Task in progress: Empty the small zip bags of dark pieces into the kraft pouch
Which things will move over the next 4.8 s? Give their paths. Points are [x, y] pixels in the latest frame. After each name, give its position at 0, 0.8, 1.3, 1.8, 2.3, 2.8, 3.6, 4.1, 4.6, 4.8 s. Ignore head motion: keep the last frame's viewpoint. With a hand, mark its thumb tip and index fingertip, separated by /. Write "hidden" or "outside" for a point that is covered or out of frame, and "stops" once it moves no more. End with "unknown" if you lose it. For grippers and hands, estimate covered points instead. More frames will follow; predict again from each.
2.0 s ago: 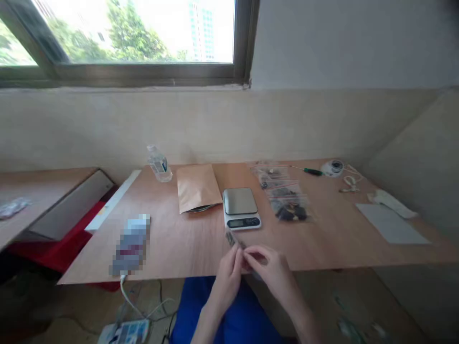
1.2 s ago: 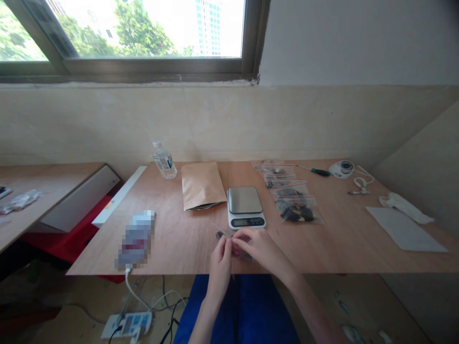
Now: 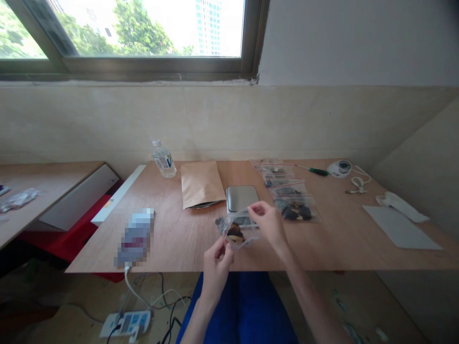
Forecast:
clear zip bag: [237, 229] [220, 225] [215, 225] [215, 224] [214, 226] [216, 229] [220, 226] [225, 229] stops
kraft paper pouch with red label: [202, 184] [202, 184] [202, 184] [202, 184] [202, 184] [202, 184] [205, 184] [205, 184] [205, 198] [206, 200]
handful of dark pieces: hidden hidden [225, 226] [226, 224] [226, 226] [221, 230] [224, 221] [229, 217] [216, 174] [206, 179]
left hand: [230, 240]/[231, 254] [229, 235]/[222, 219] [228, 232]/[225, 222] [224, 232]/[220, 221] [221, 232]/[217, 219] [223, 234]/[220, 226] [198, 205]/[199, 195] [194, 182]/[195, 180] [195, 180]/[192, 173] [194, 183]/[191, 177]
right hand: [245, 210]/[246, 213] [225, 215]/[221, 219] [216, 231]/[212, 222] [217, 230]/[214, 225] [220, 232]/[210, 226] [225, 229]/[219, 228] [228, 224]/[219, 226] [234, 218]/[225, 219] [223, 176]/[215, 173] [212, 178]/[203, 178]

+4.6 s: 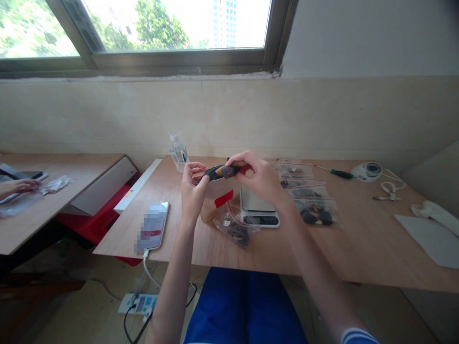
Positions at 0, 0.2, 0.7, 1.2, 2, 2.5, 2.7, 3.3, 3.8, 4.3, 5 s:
clear zip bag: [236, 226] [236, 226] [236, 226] [236, 226] [239, 225] [239, 223] [240, 223] [236, 218] [235, 216] [233, 217] [237, 219]
handful of dark pieces: [229, 171] [219, 175] [220, 173] hidden hidden hidden hidden hidden hidden hidden hidden
handful of dark pieces: hidden hidden hidden hidden hidden hidden hidden hidden hidden [242, 225] [247, 212]
left hand: [207, 176]/[205, 169] [206, 179]/[204, 172] [201, 183]/[206, 184] [185, 213]/[194, 216] [227, 223]/[220, 213] [225, 218]/[227, 208] unknown
right hand: [237, 173]/[228, 169] [225, 174]/[216, 174] [228, 177]/[219, 175] [249, 189]/[242, 191] [234, 225]/[228, 211] [235, 223]/[231, 203] [238, 214]/[233, 205] [234, 213]/[232, 210] [237, 210]/[235, 211] [236, 229]/[228, 214] [243, 217]/[236, 207]

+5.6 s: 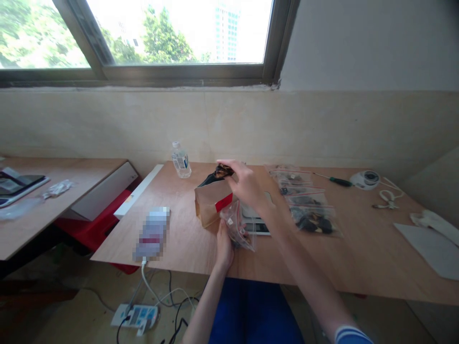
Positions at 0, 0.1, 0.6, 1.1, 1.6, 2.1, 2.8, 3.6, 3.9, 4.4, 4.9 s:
clear zip bag: [239, 227] [238, 228] [238, 230] [235, 229] [233, 223] [239, 220] [242, 217] [237, 218] [237, 221] stops
handful of dark pieces: [223, 171] [222, 174] [224, 185] hidden hidden hidden hidden hidden hidden hidden hidden
handful of dark pieces: hidden hidden hidden hidden hidden hidden [245, 222] [250, 216] [252, 199] [227, 157] [214, 159]
left hand: [225, 219]/[235, 216] [225, 219]/[235, 216] [225, 219]/[234, 215] [222, 219]/[235, 215] [217, 217]/[227, 209] [226, 210]/[233, 206] [237, 222]/[236, 213] [232, 224]/[235, 216] stops
right hand: [228, 175]/[217, 162] [227, 178]/[214, 167] [229, 191]/[220, 178] [225, 186]/[220, 191] [239, 207]/[234, 207] [243, 237]/[233, 222] [238, 221]/[234, 215] [242, 215]/[239, 214] [242, 203]/[238, 205] [218, 155]/[215, 157] [212, 155]/[207, 160]

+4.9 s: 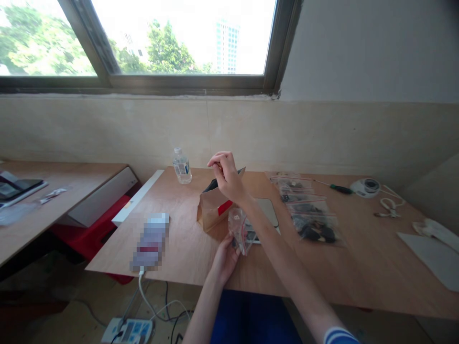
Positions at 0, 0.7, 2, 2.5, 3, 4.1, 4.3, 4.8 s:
clear zip bag: [240, 231] [240, 231] [247, 223] [243, 224] [243, 224] [233, 234] stops
small dark piece: hidden hidden hidden hidden [247, 226] [221, 171] [218, 173] hidden
left hand: [234, 234]/[238, 226] [234, 234]/[238, 226] [241, 230]/[237, 219] [241, 232]/[241, 232] [235, 232]/[233, 235] [224, 240]/[222, 239] stops
right hand: [215, 163]/[209, 167] [215, 178]/[218, 189] [243, 222]/[239, 217] [243, 220]/[237, 215] [252, 218]/[248, 222] [220, 166]/[219, 172] [216, 166]/[215, 173] [219, 178]/[217, 184]

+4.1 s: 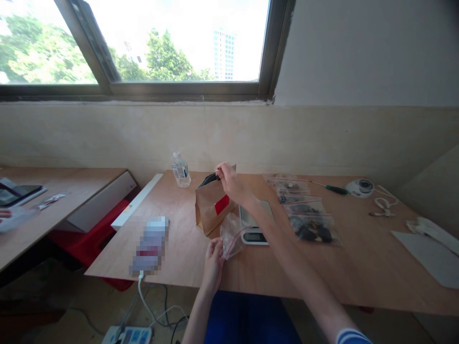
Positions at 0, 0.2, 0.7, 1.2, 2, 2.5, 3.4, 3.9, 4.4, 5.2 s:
clear zip bag: [232, 236] [232, 237] [231, 236] [230, 236] [247, 238] [227, 251] [190, 253] stops
kraft paper pouch with red label: [214, 202] [214, 202] [214, 202] [214, 202] [214, 202] [214, 202] [214, 202] [214, 202] [214, 202] [222, 194]
smartphone on charging cable: [150, 246] [150, 246] [150, 246] [150, 246] [150, 246] [150, 246] [150, 246] [151, 243] [135, 243] [131, 245]
left hand: [222, 242]/[221, 242] [222, 243]/[221, 242] [221, 242]/[221, 242] [223, 243]/[222, 240] [228, 250]/[229, 244] [219, 250]/[219, 250] [176, 239]/[164, 232] [164, 242]/[132, 240] [143, 243]/[116, 238] [210, 215]/[202, 202]
right hand: [217, 170]/[216, 176] [213, 170]/[213, 176] [217, 181]/[215, 187] [235, 184]/[230, 182] [263, 213]/[263, 218] [239, 225]/[236, 223] [223, 241]/[217, 240] [226, 244]/[220, 245] [226, 239]/[223, 236] [230, 192]/[237, 175]

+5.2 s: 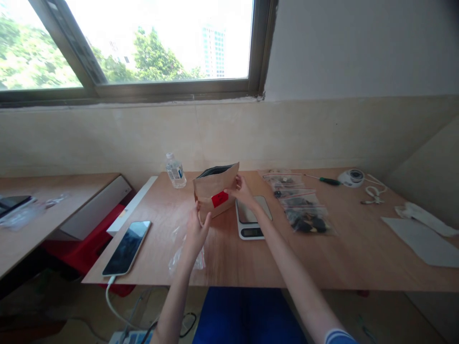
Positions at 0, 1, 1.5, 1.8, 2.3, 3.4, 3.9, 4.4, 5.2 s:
clear zip bag: [186, 251] [199, 247] [196, 249] stops
clear zip bag: [309, 221] [313, 224] [268, 254] [254, 250] [240, 249] [244, 246] [243, 246] [246, 248] [248, 253]
left hand: [206, 214]/[199, 202] [207, 237]/[207, 224] [269, 255]/[269, 264] [255, 250]/[259, 258] [246, 246]/[248, 255] [240, 234]/[243, 242] [240, 233]/[243, 242] [241, 234]/[246, 244] [241, 237]/[248, 241]
right hand: [225, 190]/[232, 173] [306, 211]/[306, 214] [266, 247]/[264, 249] [257, 252]/[246, 249] [249, 252]/[243, 247] [246, 239]/[238, 229] [246, 238]/[236, 228] [246, 233]/[238, 234] [241, 230]/[238, 233]

